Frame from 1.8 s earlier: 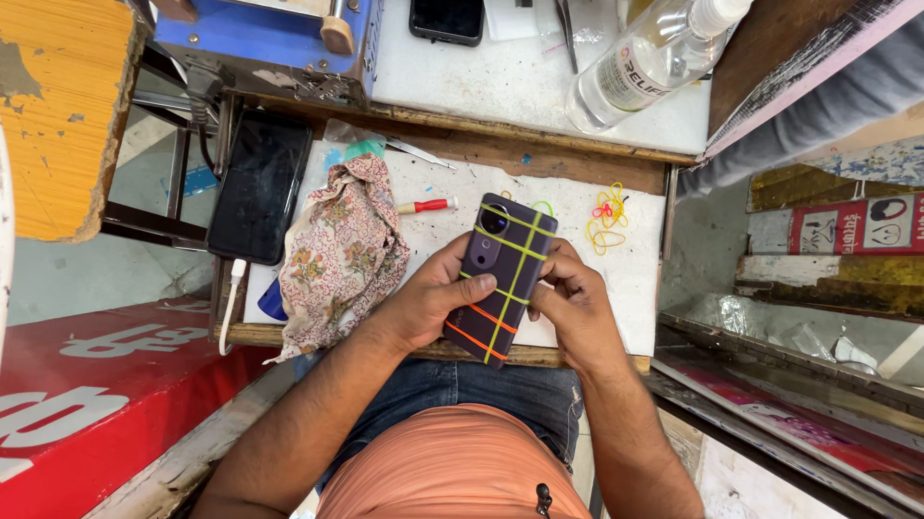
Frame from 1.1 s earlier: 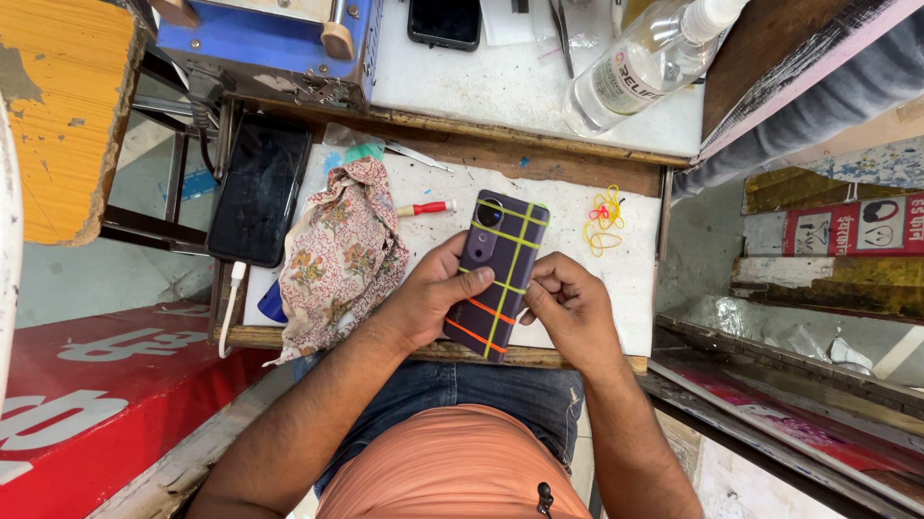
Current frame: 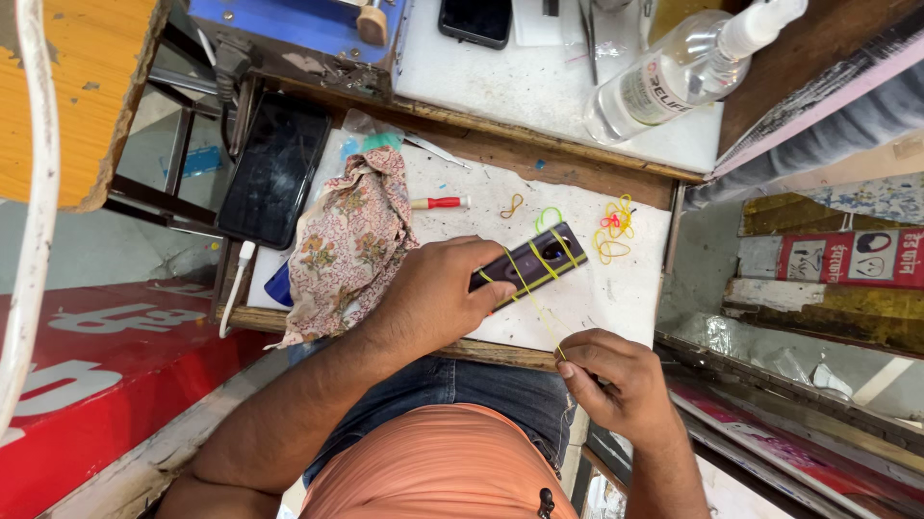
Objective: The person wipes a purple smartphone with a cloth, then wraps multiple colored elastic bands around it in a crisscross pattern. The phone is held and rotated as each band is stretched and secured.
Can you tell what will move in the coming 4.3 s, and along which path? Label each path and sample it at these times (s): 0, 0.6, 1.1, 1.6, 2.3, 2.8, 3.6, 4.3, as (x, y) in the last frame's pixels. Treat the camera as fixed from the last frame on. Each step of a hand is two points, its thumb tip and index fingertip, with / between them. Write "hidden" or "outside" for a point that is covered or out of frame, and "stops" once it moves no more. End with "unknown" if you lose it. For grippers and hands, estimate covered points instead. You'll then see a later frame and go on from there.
purple smartphone: (513, 274) (506, 264) (542, 265) (487, 187) (551, 241) (537, 232) (555, 247) (560, 263)
yellow rubber band: (546, 323) (516, 314) (616, 289) (583, 244) (588, 267) (573, 269) (602, 275) (617, 267)
left hand: (510, 294)/(504, 270) (509, 286)/(493, 269) (516, 276)/(516, 254) (484, 203)/(490, 183) (529, 254)/(531, 230) (531, 251)/(527, 236) (537, 259)/(535, 223) (541, 275)/(558, 252)
right hand: (561, 365)/(560, 360) (530, 385)/(534, 379) (733, 271)/(666, 235) (694, 278)/(676, 291) (708, 271)/(669, 275) (596, 294)/(589, 304) (701, 276)/(673, 273) (695, 243)/(627, 241)

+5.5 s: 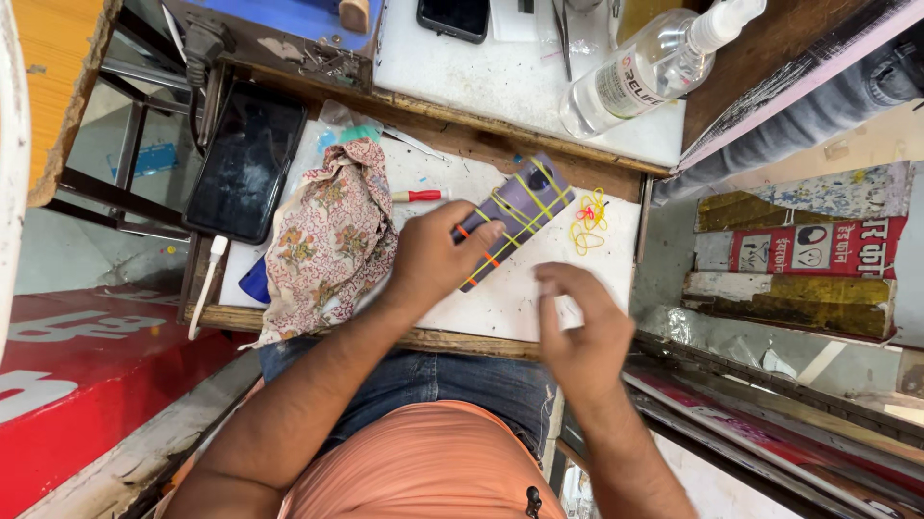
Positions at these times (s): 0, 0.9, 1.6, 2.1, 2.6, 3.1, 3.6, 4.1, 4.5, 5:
purple smartphone: (505, 223) (555, 251) (562, 257) (563, 255) (538, 272) (532, 274) (525, 285) (506, 256) (496, 268) (468, 236)
yellow rubber band: (502, 231) (543, 264) (555, 265) (557, 265) (540, 272) (539, 270) (529, 271) (508, 245) (497, 255) (484, 245)
left hand: (500, 229)/(478, 236) (538, 291)/(532, 231) (540, 292)/(535, 249) (545, 289)/(537, 249) (531, 252)/(521, 253) (529, 260)/(523, 257) (513, 266)/(514, 261) (486, 251)/(475, 196) (488, 268)/(490, 222) (421, 230)/(422, 195)
right hand: (544, 280)/(539, 259) (594, 261)/(586, 232) (598, 255)/(569, 243) (599, 253)/(567, 242) (581, 256)/(564, 222) (571, 255)/(555, 226) (555, 257)/(532, 240) (556, 254)/(536, 217) (545, 264)/(559, 222) (527, 281)/(514, 258)

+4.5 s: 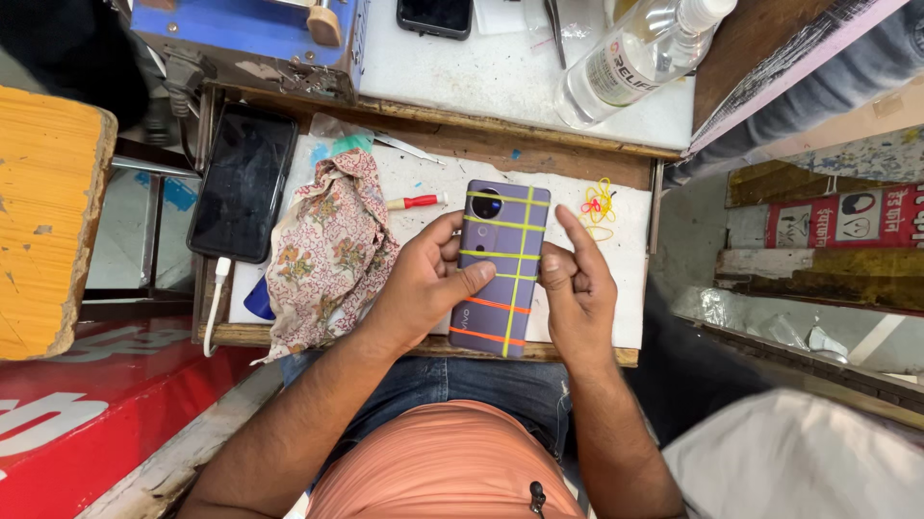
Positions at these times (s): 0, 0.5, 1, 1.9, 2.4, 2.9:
purple smartphone: (500, 268) (468, 238) (401, 235) (483, 318) (473, 288) (485, 325)
yellow rubber band: (500, 255) (485, 247) (407, 253) (473, 343) (469, 316) (476, 357)
yellow rubber band: (481, 263) (481, 263) (481, 263) (510, 270) (526, 275) (556, 298)
left hand: (491, 270)/(492, 221) (417, 237)/(417, 200) (388, 221)/(386, 180) (489, 315)/(515, 276) (481, 282)/(488, 240) (484, 320)/(511, 273)
right hand: (551, 261)/(564, 215) (532, 280)/(519, 257) (485, 299)/(491, 277) (524, 278)/(520, 278) (543, 273)/(540, 279) (586, 298)/(569, 313)

